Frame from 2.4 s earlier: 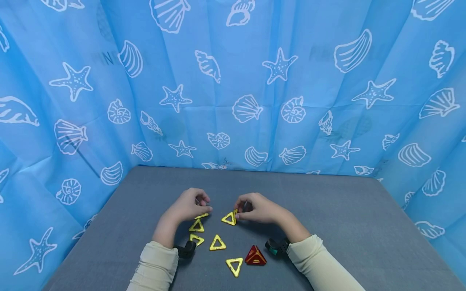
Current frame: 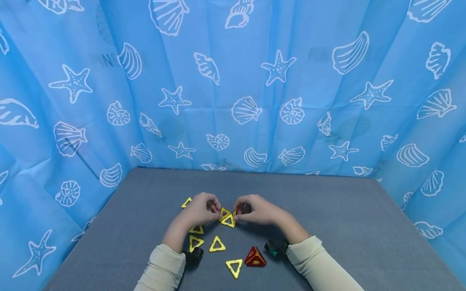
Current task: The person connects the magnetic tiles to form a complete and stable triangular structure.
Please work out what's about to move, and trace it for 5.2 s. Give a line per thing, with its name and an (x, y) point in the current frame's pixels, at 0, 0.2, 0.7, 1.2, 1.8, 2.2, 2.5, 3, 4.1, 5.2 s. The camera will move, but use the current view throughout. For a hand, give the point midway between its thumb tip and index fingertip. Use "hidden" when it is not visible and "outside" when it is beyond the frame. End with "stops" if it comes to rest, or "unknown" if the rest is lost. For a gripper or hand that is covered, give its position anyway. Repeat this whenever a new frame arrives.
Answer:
yellow and red triangular magnetic tile: (197, 230) (197, 230) (197, 230) (197, 230) (197, 230) (197, 230) (197, 229) (206, 221) (214, 222) (225, 218)
left hand: (226, 214) (227, 216) (229, 217) (228, 216) (212, 211) (204, 217) (201, 225) (210, 219) (218, 224) (227, 216)

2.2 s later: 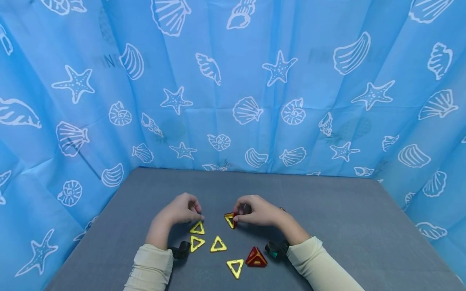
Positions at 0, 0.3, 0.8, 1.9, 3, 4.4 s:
yellow and red triangular magnetic tile: (198, 228) (198, 228) (208, 221) (216, 222) (226, 218) (231, 216)
left hand: (206, 217) (202, 225) (211, 219) (220, 224) (228, 216) (230, 210)

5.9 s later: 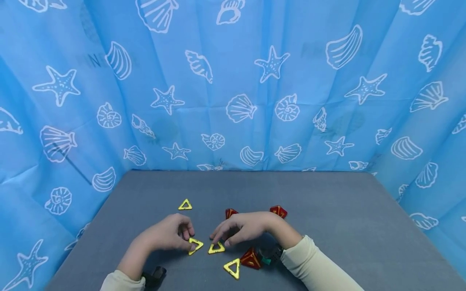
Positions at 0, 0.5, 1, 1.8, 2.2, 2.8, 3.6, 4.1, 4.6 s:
yellow and red triangular magnetic tile: (195, 246) (200, 241) (201, 242) (209, 244) (210, 244) (211, 244) (212, 252) (209, 249) (205, 246)
yellow and red triangular magnetic tile: (216, 247) (220, 248) (221, 249) (221, 242) (220, 242) (220, 241) (216, 244) (210, 239) (206, 234)
left hand: (198, 242) (205, 238) (204, 245) (212, 247) (213, 248) (216, 244) (218, 244) (210, 242) (206, 241)
right hand: (224, 244) (227, 244) (231, 247) (233, 239) (234, 240) (230, 237) (224, 238) (229, 245) (236, 259)

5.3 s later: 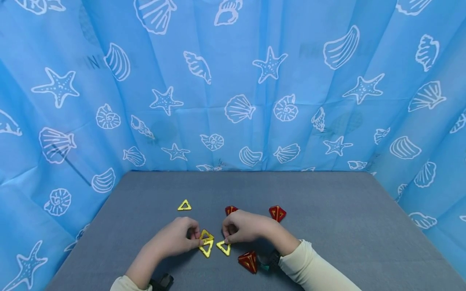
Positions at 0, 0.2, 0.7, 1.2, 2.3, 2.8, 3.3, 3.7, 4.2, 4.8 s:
yellow and red triangular magnetic tile: (207, 236) (207, 236) (207, 237) (208, 238) (212, 241) stops
yellow and red triangular magnetic tile: (184, 206) (184, 206) (184, 206) (184, 206) (184, 206) (184, 206) (184, 206) (184, 206) (185, 205) (184, 218)
left hand: (206, 243) (206, 244) (207, 246) (208, 247) (214, 246) (216, 246) (210, 240) (196, 222) (189, 214) (190, 222)

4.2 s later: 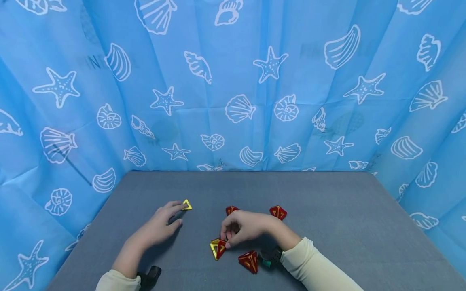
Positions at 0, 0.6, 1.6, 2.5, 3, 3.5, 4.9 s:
yellow and red triangular magnetic tile: (186, 205) (185, 218) (194, 230) (191, 234) (193, 240) (198, 241) (211, 248)
left hand: (189, 214) (191, 222) (202, 225) (198, 237) (201, 240) (206, 241) (216, 237)

